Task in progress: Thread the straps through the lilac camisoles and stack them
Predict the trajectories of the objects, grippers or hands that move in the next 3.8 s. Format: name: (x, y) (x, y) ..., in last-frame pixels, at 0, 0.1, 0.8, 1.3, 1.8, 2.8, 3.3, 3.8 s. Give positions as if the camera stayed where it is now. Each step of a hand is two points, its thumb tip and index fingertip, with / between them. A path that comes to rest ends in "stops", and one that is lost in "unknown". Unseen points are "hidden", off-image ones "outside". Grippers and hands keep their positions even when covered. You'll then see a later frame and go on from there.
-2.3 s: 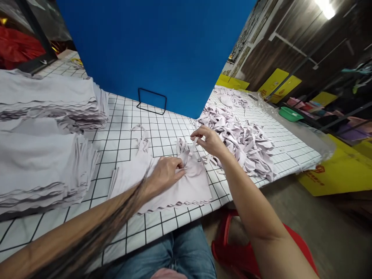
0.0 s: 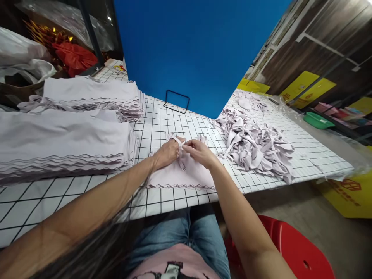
left hand: (179, 149)/(186, 147) (178, 148)/(186, 142) (179, 145)/(183, 147) (181, 141)/(178, 149) (178, 145)/(180, 149) (178, 159)/(175, 155) (179, 159)/(174, 160) (178, 159)/(174, 160)
right hand: (183, 147)/(185, 150) (177, 149)/(183, 153) (184, 141)/(187, 149) (180, 135)/(182, 143) (179, 143)/(178, 143) (180, 153)/(179, 153) (180, 154)/(179, 156) (181, 155)/(184, 161)

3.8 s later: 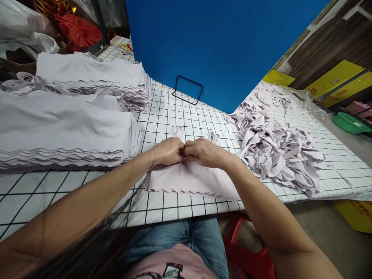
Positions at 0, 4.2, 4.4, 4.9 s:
lilac camisole: hidden (253, 148) (216, 148) (217, 149)
right hand: (189, 155)/(191, 162) (242, 148)/(236, 145) (191, 168)/(188, 165) (225, 144)/(225, 142)

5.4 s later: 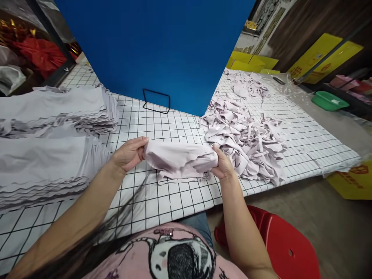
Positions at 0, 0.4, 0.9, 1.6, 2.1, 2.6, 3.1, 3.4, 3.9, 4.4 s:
lilac camisole: (180, 159) (183, 171) (177, 169) (174, 144) (166, 135) (110, 140) (130, 140) (136, 146) (153, 148) (189, 144)
left hand: (151, 139)/(147, 144) (182, 164)/(175, 154) (179, 154)/(177, 159) (136, 121)/(134, 123) (115, 112)/(123, 109) (110, 99)/(119, 98) (124, 88)/(132, 83) (127, 89)/(136, 87) (165, 78)/(167, 91) (185, 95)/(175, 103)
right hand: (212, 144)/(207, 146) (198, 148)/(196, 152) (187, 167)/(192, 157) (214, 145)/(215, 142) (213, 127)/(216, 125) (181, 122)/(186, 122) (130, 90)/(140, 92) (131, 109)/(139, 102) (159, 94)/(164, 106) (184, 92)/(182, 97)

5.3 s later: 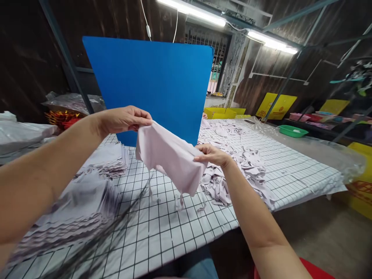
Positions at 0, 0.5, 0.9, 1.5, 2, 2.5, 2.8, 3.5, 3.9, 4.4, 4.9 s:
lilac camisole: (171, 157) (158, 147) (163, 141) (165, 199) (163, 202) (162, 199) (162, 199) (162, 199) (162, 195) stops
left hand: (154, 123)/(151, 127) (127, 112)/(119, 119) (140, 123)/(131, 125) (134, 219)/(130, 216) (139, 213)/(139, 217) (175, 189)/(177, 181) (185, 186)/(186, 178) (184, 187)/(186, 181) (185, 186)/(186, 176) (185, 179)/(185, 174) (182, 175)/(183, 177)
right hand: (195, 160)/(191, 157) (206, 152)/(201, 155) (191, 131)/(194, 127) (197, 214)/(195, 210) (193, 212)/(190, 206) (181, 167)/(184, 170) (174, 164)/(174, 165) (177, 174)/(184, 177) (193, 184)/(193, 189) (187, 171)/(187, 173) (185, 169)/(183, 165)

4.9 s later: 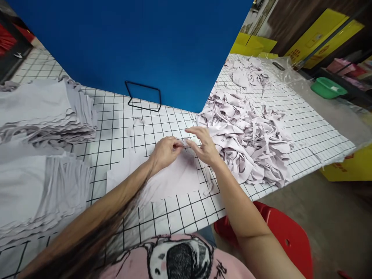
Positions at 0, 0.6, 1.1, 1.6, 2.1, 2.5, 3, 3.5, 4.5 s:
lilac camisole: (156, 177) (155, 178) (153, 180) (154, 181) (153, 180) (154, 180) (153, 179) (159, 176) (142, 189)
left hand: (181, 148)/(183, 150) (173, 168)/(169, 166) (173, 164)/(168, 170) (171, 166)/(168, 170) (171, 165)/(169, 169) (172, 165)/(169, 169) (174, 166)/(168, 169) (185, 176)/(185, 159) (141, 165)/(146, 153)
right hand: (187, 142)/(184, 134) (172, 157)/(173, 160) (171, 162)/(172, 164) (172, 163)/(173, 164) (172, 163)/(174, 164) (174, 161)/(176, 164) (175, 131)/(173, 134) (171, 132)/(180, 132) (125, 184)/(114, 189)

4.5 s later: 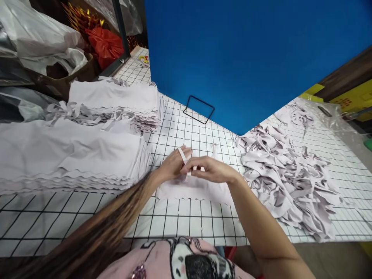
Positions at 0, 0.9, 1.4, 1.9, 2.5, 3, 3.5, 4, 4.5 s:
left hand: (188, 164)/(193, 155) (184, 156)/(192, 147) (197, 160)/(196, 161) (188, 158)/(188, 160) (186, 172)/(183, 169) (186, 172)/(182, 171) (187, 169)/(183, 172) stops
right hand: (193, 175)/(184, 176) (201, 172)/(198, 177) (197, 149)/(185, 151) (192, 154)/(189, 148) (191, 161)/(191, 164) (189, 163)/(190, 166) (189, 163)/(189, 166) stops

